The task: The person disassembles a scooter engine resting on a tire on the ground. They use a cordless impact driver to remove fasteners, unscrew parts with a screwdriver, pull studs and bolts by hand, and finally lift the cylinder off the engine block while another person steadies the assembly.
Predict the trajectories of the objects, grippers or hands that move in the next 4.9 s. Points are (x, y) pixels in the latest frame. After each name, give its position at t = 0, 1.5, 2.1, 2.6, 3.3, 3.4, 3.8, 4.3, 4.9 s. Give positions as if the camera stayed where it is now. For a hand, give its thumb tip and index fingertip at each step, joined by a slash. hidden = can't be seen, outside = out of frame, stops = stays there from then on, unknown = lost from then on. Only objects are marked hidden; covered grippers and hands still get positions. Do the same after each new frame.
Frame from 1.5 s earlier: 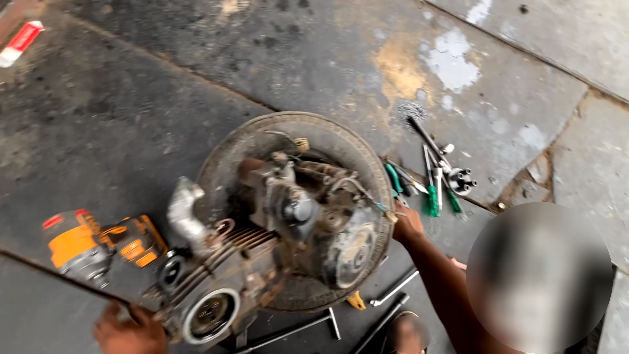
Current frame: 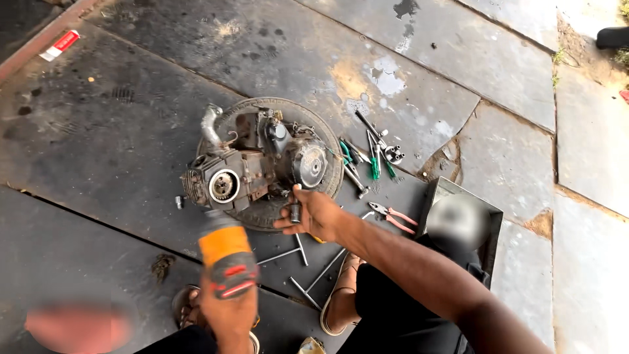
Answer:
orange cordless impact driver: (227, 256) (317, 269) (294, 223) (294, 208) (280, 200) (279, 199) (278, 198) (285, 211) (299, 223)
steel socket with adapter: (295, 210) (288, 214) (249, 198) (247, 196) (239, 191) (238, 188) (235, 187) (244, 193) (266, 204)
left hand: (237, 274)/(224, 256) (336, 277)/(285, 254) (310, 245)/(253, 216) (303, 229)/(248, 205) (294, 225)/(238, 200) (291, 223)/(237, 198) (295, 222)/(237, 199) (305, 236)/(243, 209) (317, 246)/(265, 219)
right hand: (296, 185)/(290, 200) (286, 201)/(286, 221) (262, 209)/(249, 207) (272, 180)/(256, 195) (271, 180)/(252, 188) (270, 177)/(251, 185) (264, 175)/(243, 183) (255, 181)/(245, 187) (246, 191)/(254, 188)

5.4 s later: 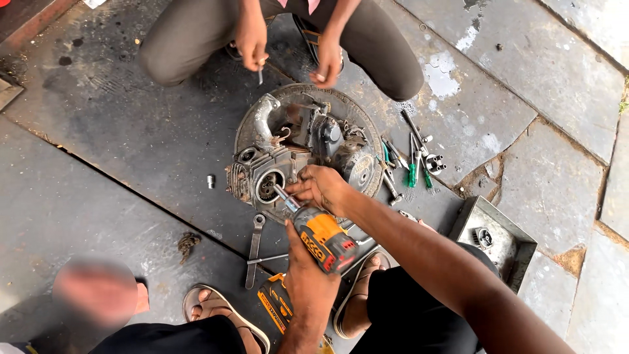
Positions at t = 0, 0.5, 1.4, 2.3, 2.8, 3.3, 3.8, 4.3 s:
orange cordless impact driver: (322, 237) (326, 215) (320, 214) (122, 233) (135, 265) (132, 241) stops
steel socket with adapter: (285, 198) (272, 186) (272, 184) (297, 205) (312, 212) (322, 229) (291, 227) (285, 233)
left hand: (347, 256)/(285, 222) (325, 237)/(270, 191) (322, 235)/(273, 195) (110, 250)/(110, 228) (158, 248)/(148, 250) (311, 222)/(325, 222) (285, 227)/(282, 229) (184, 145)/(181, 135)
right hand: (305, 173)/(299, 178) (301, 183)/(288, 183) (275, 176)/(267, 189) (284, 182)/(282, 194) (309, 189)/(300, 193) (329, 212)/(321, 214) (300, 196)/(303, 189) (273, 174)/(278, 172)

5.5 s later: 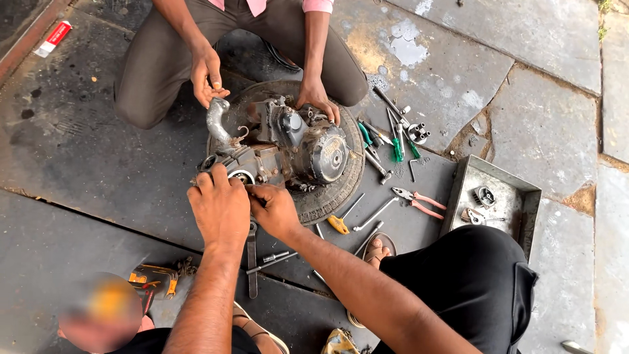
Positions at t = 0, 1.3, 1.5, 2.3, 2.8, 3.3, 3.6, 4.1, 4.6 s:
small round cam sprocket: (243, 181) (240, 180) (239, 180) (236, 183) (239, 184) (248, 191) (264, 188) (272, 200) (271, 196)
left hand: (235, 192)/(230, 191) (234, 194)/(227, 189) (239, 194)/(230, 194) (233, 188)/(230, 195) (224, 184)/(222, 183) (224, 181)/(223, 181) (227, 189)/(221, 193) (274, 213)/(270, 207) (262, 202)/(270, 198)
right hand: (250, 200)/(244, 190) (240, 200)/(243, 193) (238, 200)/(241, 192) (235, 198)/(240, 192) (242, 201)/(242, 189) (244, 193)/(249, 193) (251, 184)/(259, 187) (271, 176)/(266, 189) (278, 172)/(273, 183)

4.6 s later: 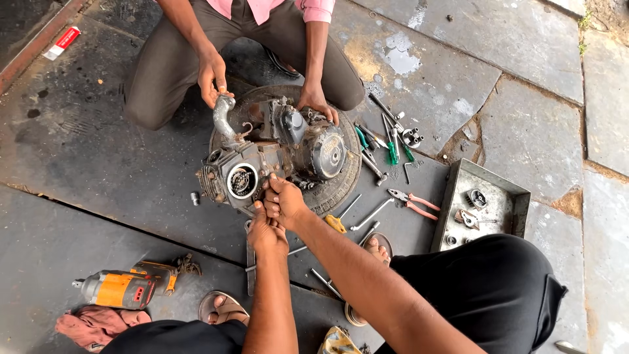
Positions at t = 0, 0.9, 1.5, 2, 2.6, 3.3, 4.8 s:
small round cam sprocket: (267, 197) (359, 227) hidden hidden hidden hidden hidden
steel T-handle socket wrench: (295, 252) (295, 252) (295, 252) (295, 252) (295, 252) (281, 257) (273, 270)
left hand: (257, 205)/(265, 202) (280, 214)/(279, 210) (274, 234)/(274, 234) (247, 273)/(246, 274) (260, 270)/(257, 254) (271, 272)/(258, 263) (177, 199)/(182, 208)
right hand: (273, 176)/(268, 187) (365, 218)/(360, 215) (429, 245)/(438, 262) (309, 254)/(310, 251) (311, 276)/(307, 271) (300, 276)/(299, 266) (284, 198)/(281, 186)

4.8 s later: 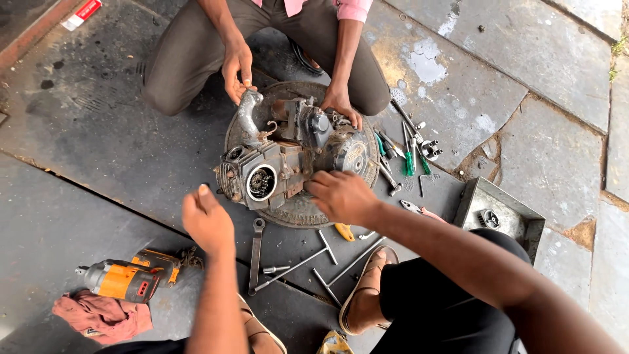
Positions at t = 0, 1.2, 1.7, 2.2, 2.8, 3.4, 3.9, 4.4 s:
yellow-handled hex driver: (344, 232) (344, 232) (344, 232) (344, 232) (323, 226) (291, 216) (238, 199) (238, 203)
left hand: (207, 188)/(209, 197) (232, 168)/(227, 166) (239, 172)/(231, 167) (276, 257)/(271, 259) (331, 249)/(330, 244) (287, 226)/(293, 203) (232, 209)/(235, 188) (231, 215)/(234, 192)
right hand: (315, 199)/(312, 186) (284, 191)/(286, 176) (284, 181)/(284, 173) (308, 184)/(307, 170) (365, 189)/(363, 169) (366, 207)/(363, 177) (344, 208)/(344, 175) (341, 205)/(341, 171)

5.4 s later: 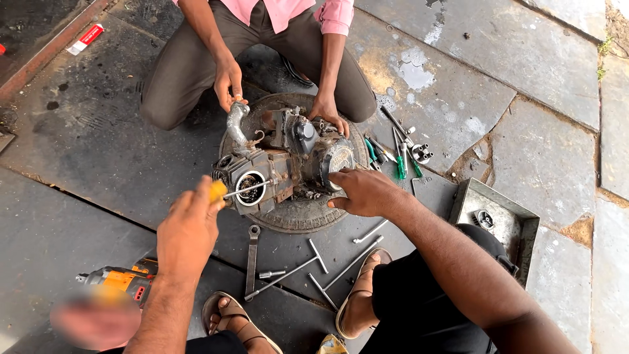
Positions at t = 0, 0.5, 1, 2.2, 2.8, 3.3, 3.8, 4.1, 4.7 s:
yellow-handled hex driver: (216, 193) (206, 198) (210, 191) (201, 210) (197, 204) (200, 202) (201, 195) (207, 207) (197, 192)
left hand: (221, 205)/(216, 182) (214, 216)/(184, 167) (220, 201)/(202, 202) (192, 227)/(198, 188) (198, 224)/(195, 181) (190, 177)/(179, 188) (219, 219)/(203, 186) (199, 181)/(188, 191) (205, 208)/(192, 199)
right hand: (330, 207)/(330, 177) (321, 296)/(314, 282) outside/(320, 335) (323, 260)/(316, 226) (319, 258)/(313, 225) (316, 258)/(310, 227) (315, 254)/(308, 222) (312, 257)/(306, 228) (313, 259)/(307, 230)

